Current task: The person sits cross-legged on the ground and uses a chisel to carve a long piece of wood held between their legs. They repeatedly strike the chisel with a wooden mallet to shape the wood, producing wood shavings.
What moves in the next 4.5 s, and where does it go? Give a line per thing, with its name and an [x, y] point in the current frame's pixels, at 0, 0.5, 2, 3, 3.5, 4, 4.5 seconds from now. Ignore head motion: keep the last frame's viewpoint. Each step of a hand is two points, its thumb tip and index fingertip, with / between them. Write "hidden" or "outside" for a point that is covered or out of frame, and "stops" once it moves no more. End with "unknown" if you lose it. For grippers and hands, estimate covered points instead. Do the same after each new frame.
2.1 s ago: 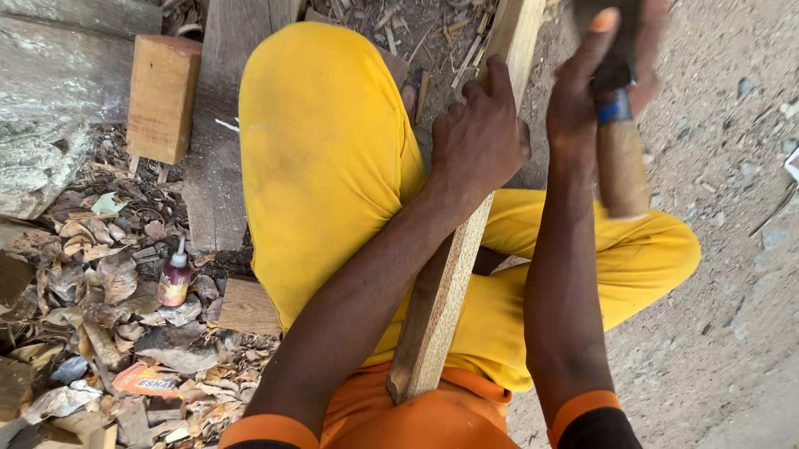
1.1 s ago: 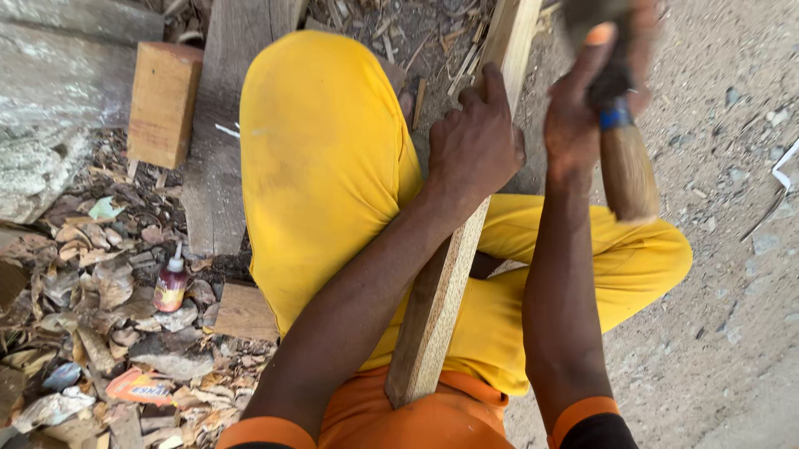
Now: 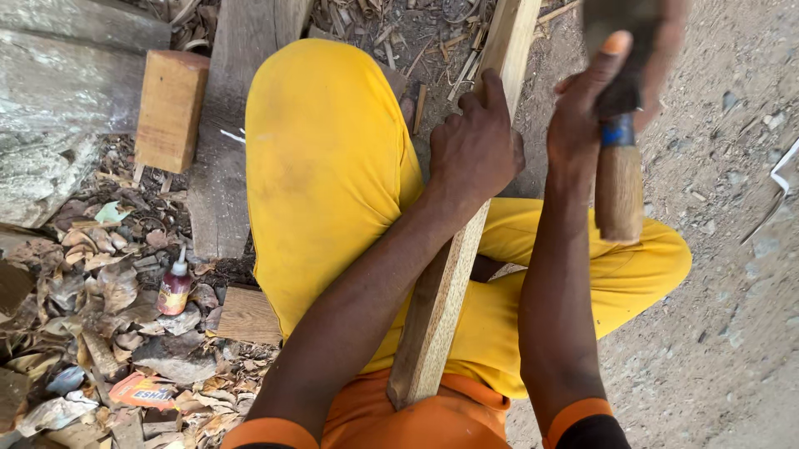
wide chisel with wooden handle: [617, 115] [577, 105] [581, 155] [560, 120] [555, 123] stops
long square wooden beam: [466, 210] [465, 213] [477, 227] [478, 201] [478, 206] [473, 214] [477, 203]
left hand: [512, 135]/[481, 70] [511, 138]/[483, 73] [524, 181]/[489, 98] [523, 151]/[489, 72] [529, 152]/[491, 78] [530, 151]/[491, 92] [531, 141]/[493, 84]
right hand: [609, 58]/[663, 34] [564, 62]/[597, 19] [578, 84]/[614, 47] [549, 68]/[587, 17] [546, 77]/[584, 30] [540, 82]/[578, 36] [541, 77]/[582, 38]

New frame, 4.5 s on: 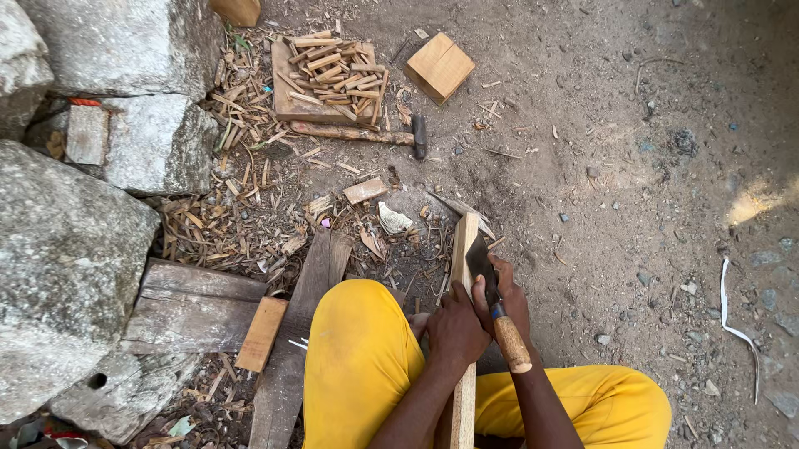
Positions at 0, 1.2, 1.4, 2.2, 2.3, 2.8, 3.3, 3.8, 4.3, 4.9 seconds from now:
wide chisel with wooden handle: [494, 303] [517, 292] [518, 296] [526, 285] [508, 275] [517, 283] [497, 275] [515, 279] [500, 271] [512, 273]
right hand: [478, 279]/[493, 257] [497, 260]/[507, 238] [500, 262]/[514, 241] [509, 250]/[520, 230] [495, 250]/[503, 230] [502, 253]/[515, 234] [489, 247]/[498, 231] [501, 250]/[516, 230] [488, 247]/[496, 228] [489, 240]/[493, 228]

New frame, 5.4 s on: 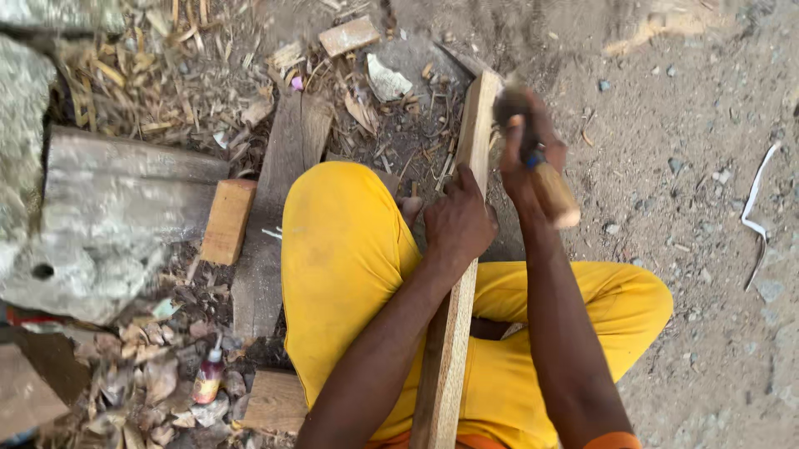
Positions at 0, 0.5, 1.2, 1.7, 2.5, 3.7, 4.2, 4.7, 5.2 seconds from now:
wide chisel with wooden handle: [532, 152] [528, 154] [528, 167] [541, 172] [528, 172] [543, 171] [526, 162] [542, 169] [526, 167]
right hand: [522, 114]/[537, 83] [510, 115]/[529, 86] [517, 130]/[537, 108] [527, 132]/[547, 102] [510, 130]/[522, 101] [536, 131]/[554, 103] [523, 126]/[532, 113] [533, 128]/[549, 105] [511, 128]/[526, 101]

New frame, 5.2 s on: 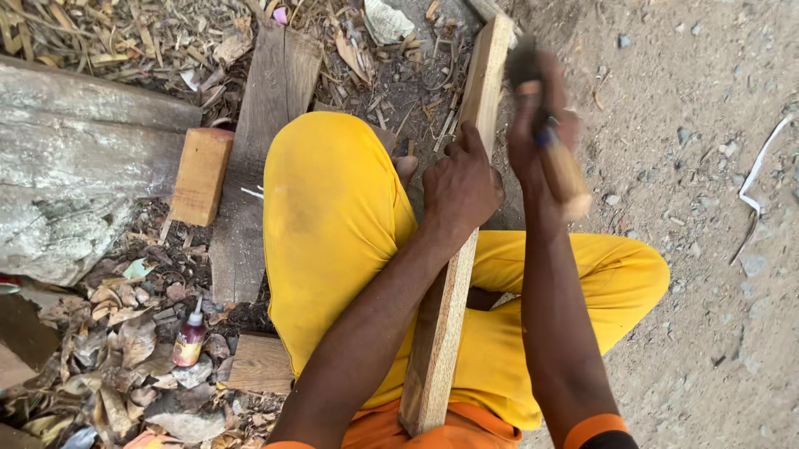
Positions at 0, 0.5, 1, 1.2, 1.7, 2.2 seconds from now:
wide chisel with wooden handle: [544, 131] [556, 143] [549, 142] [558, 144] [537, 137] [557, 146]
right hand: [533, 83]/[552, 51] [554, 96]/[576, 65] [536, 98]/[560, 66] [556, 101]/[583, 66] [536, 99]/[560, 66] [545, 104]/[574, 68]

